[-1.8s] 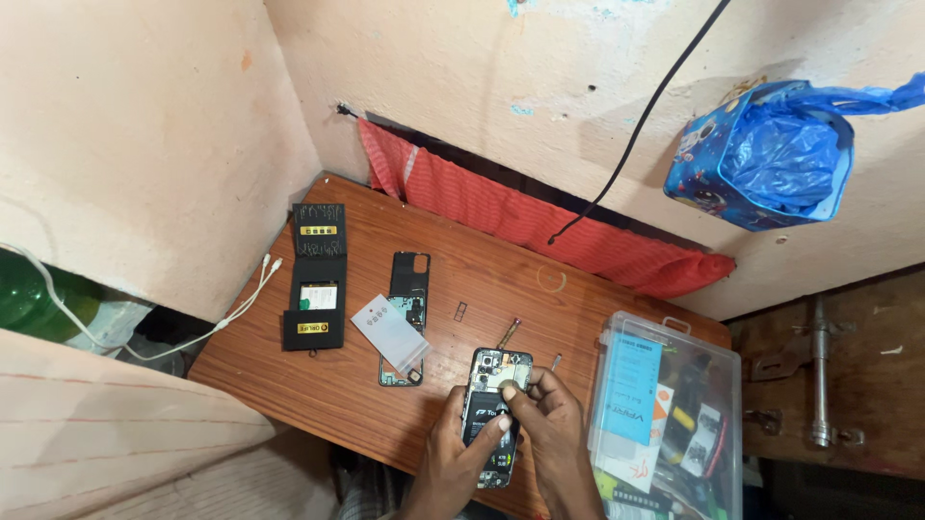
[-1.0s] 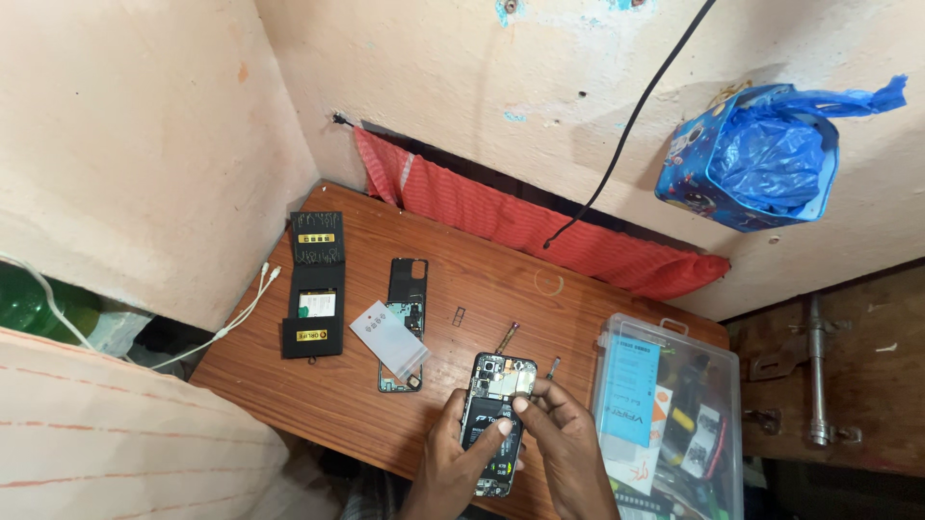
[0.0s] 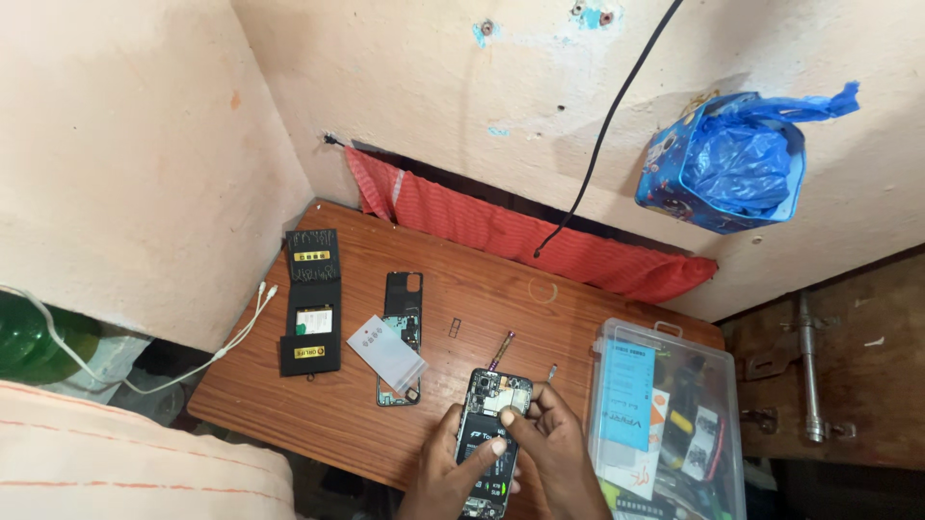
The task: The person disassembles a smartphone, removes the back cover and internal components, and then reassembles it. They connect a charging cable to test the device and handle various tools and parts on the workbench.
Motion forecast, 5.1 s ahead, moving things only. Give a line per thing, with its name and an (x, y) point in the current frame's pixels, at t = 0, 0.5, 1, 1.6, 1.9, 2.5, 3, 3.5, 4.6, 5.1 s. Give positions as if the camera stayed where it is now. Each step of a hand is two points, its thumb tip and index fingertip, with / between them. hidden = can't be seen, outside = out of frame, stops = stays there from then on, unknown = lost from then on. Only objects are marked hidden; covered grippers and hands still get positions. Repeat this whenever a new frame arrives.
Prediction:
opened black smartphone: (490, 441) (485, 435) (473, 402) (478, 437) (476, 468) (475, 472) (478, 471) (480, 471) (492, 472) (492, 475)
left hand: (501, 443)/(498, 415) (495, 435)/(492, 406) (462, 404)/(458, 368) (375, 385)/(447, 413) (471, 453)/(475, 441) (463, 438)/(472, 438) (468, 438)/(472, 438) (471, 440)/(474, 434) (483, 437)/(484, 429) (489, 433)/(485, 426)
right hand: (507, 413)/(507, 403) (527, 415)/(514, 404) (505, 431)/(494, 428) (510, 415)/(507, 406) (485, 433)/(481, 416) (491, 440)/(490, 403) (489, 425)/(488, 397) (487, 421)/(486, 403) (492, 420)/(492, 402) (499, 421)/(497, 411)

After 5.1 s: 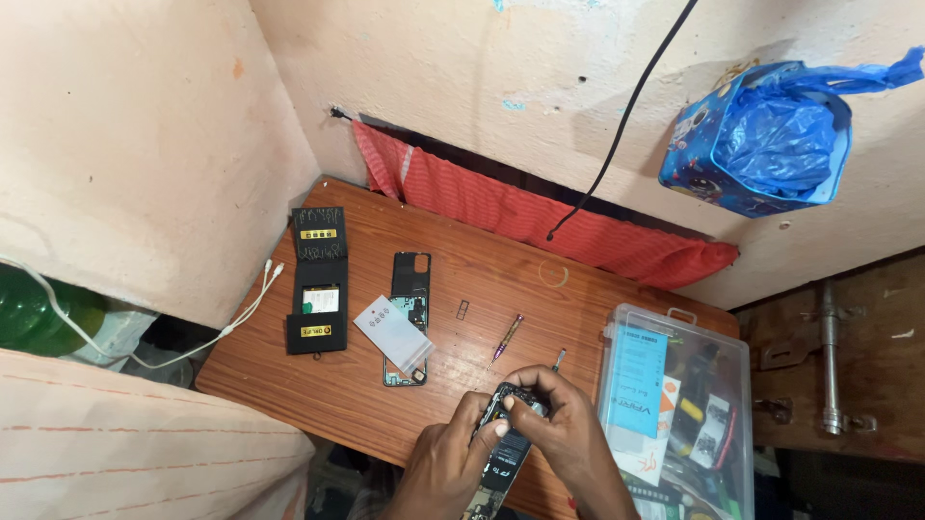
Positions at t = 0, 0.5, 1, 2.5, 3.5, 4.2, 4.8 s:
opened black smartphone: (500, 456) (493, 463) (480, 442) (481, 433) (484, 386) (482, 408) (487, 411)
left hand: (499, 415)/(494, 407) (488, 428)/(482, 414) (472, 404)/(478, 407) (469, 385)/(480, 376) (471, 394)/(463, 369) (474, 401)/(471, 373) (480, 406)/(476, 384)
right hand: (509, 403)/(507, 393) (494, 409)/(497, 402) (500, 422)/(501, 397) (503, 415)/(504, 400) (510, 413)/(517, 385) (511, 390)/(499, 382) (503, 388)/(500, 376)

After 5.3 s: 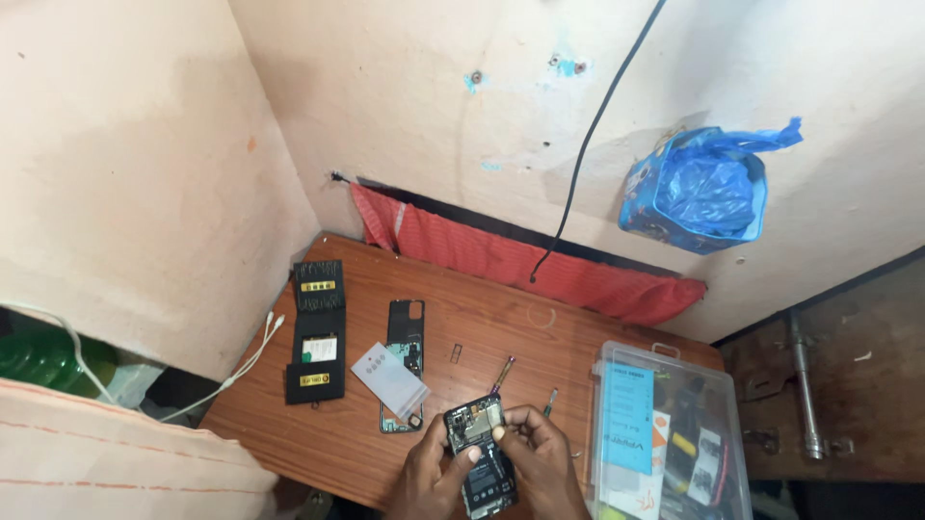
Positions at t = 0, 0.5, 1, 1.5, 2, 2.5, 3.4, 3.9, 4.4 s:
opened black smartphone: (481, 455) (468, 434) (455, 428) (409, 384) (392, 346) (407, 327) (412, 311) (404, 313) (418, 310)
black charging cable: (585, 142) (585, 142) (585, 142) (585, 142) (631, 96) (672, 139) (742, 138) (725, 138) (799, 148)
left hand: (477, 449)/(477, 416) (458, 423)/(457, 394) (430, 441)/(458, 395) (385, 382)/(423, 352) (382, 339)/(402, 321) (391, 319)/(419, 302) (432, 341)/(435, 313) (444, 341)/(441, 319) (442, 329)/(438, 308)
right hand: (498, 426)/(494, 417) (489, 441)/(482, 431) (477, 432)/(466, 426) (515, 339)/(516, 350) (511, 287)/(511, 292) (473, 377)/(461, 367) (466, 359)/(473, 350) (463, 353)/(469, 347) (501, 380)/(508, 363)

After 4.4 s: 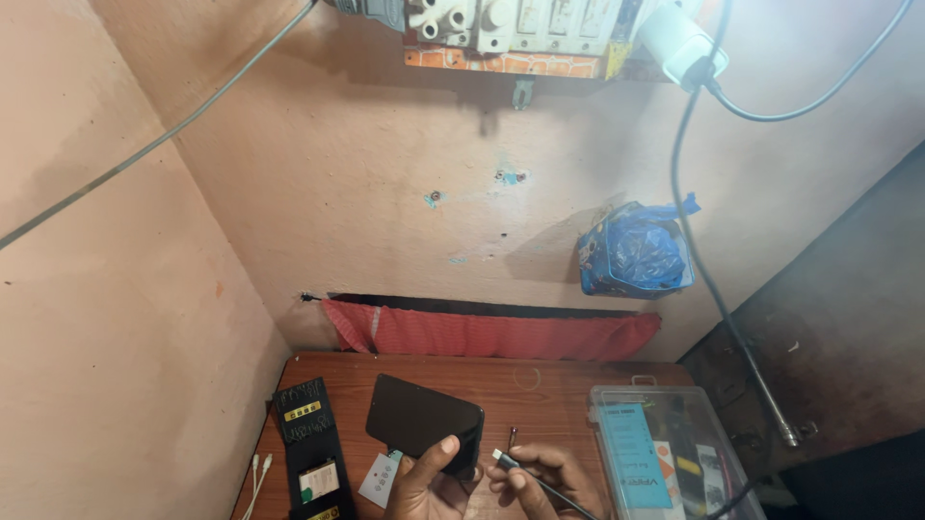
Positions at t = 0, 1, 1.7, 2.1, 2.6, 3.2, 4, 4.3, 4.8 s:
opened black smartphone: (425, 425) (434, 423) (442, 425) (448, 421) (468, 421) (455, 426) (447, 432) (454, 434) (457, 432)
black charging cable: (713, 293) (721, 277) (726, 284) (718, 294) (630, 347) (560, 355) (586, 333) (593, 329) (596, 333)
left hand: (455, 438)/(441, 416) (466, 441)/(457, 417) (481, 449)/(466, 412) (493, 444)/(471, 408) (516, 438)/(511, 439) (501, 438)/(481, 411) (495, 432)/(483, 427) (500, 443)/(493, 434) (499, 443)/(494, 432)
right hand: (520, 470)/(521, 450) (516, 464)/(515, 444) (531, 468)/(531, 449) (535, 461)/(538, 442) (559, 462)/(539, 458) (560, 464)/(544, 468) (529, 442)/(528, 425) (523, 441)/(523, 428) (521, 441)/(519, 429)

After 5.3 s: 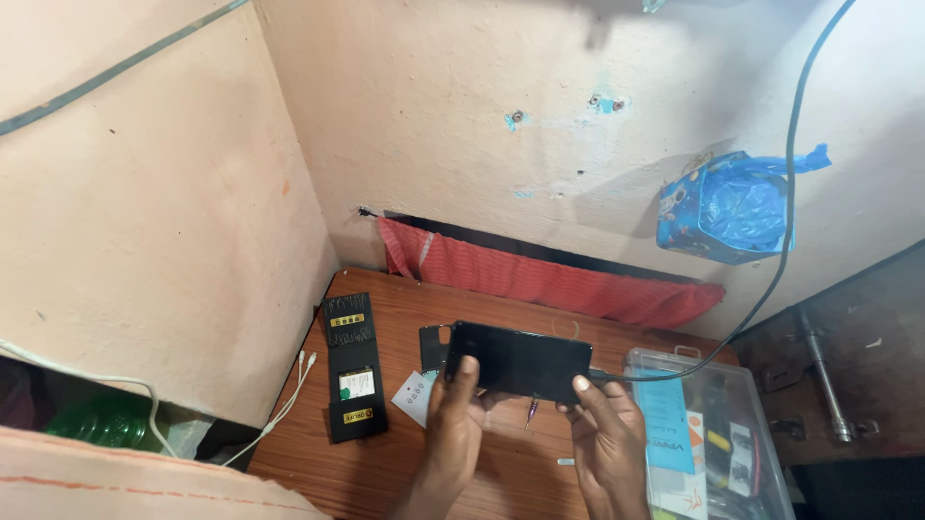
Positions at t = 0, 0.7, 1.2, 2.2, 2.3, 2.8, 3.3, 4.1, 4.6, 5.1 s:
left hand: (472, 362)/(493, 353) (435, 355)/(482, 364) (432, 356)/(483, 364) (426, 358)/(473, 373) stops

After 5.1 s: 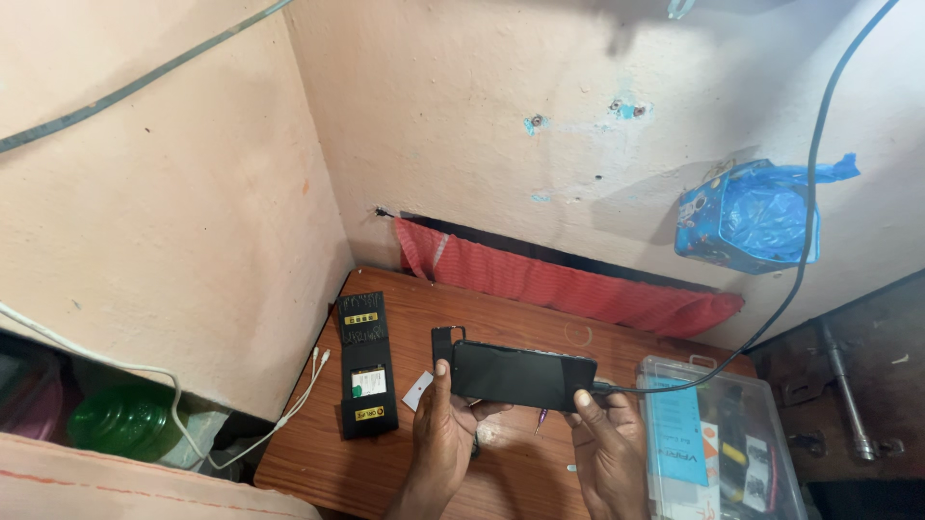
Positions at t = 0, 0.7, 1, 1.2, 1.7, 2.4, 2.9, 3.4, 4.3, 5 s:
black charging cable: (808, 238) (808, 236) (807, 235) (807, 236) (808, 238) (805, 261) (796, 268) (774, 274) (773, 296) (776, 288)

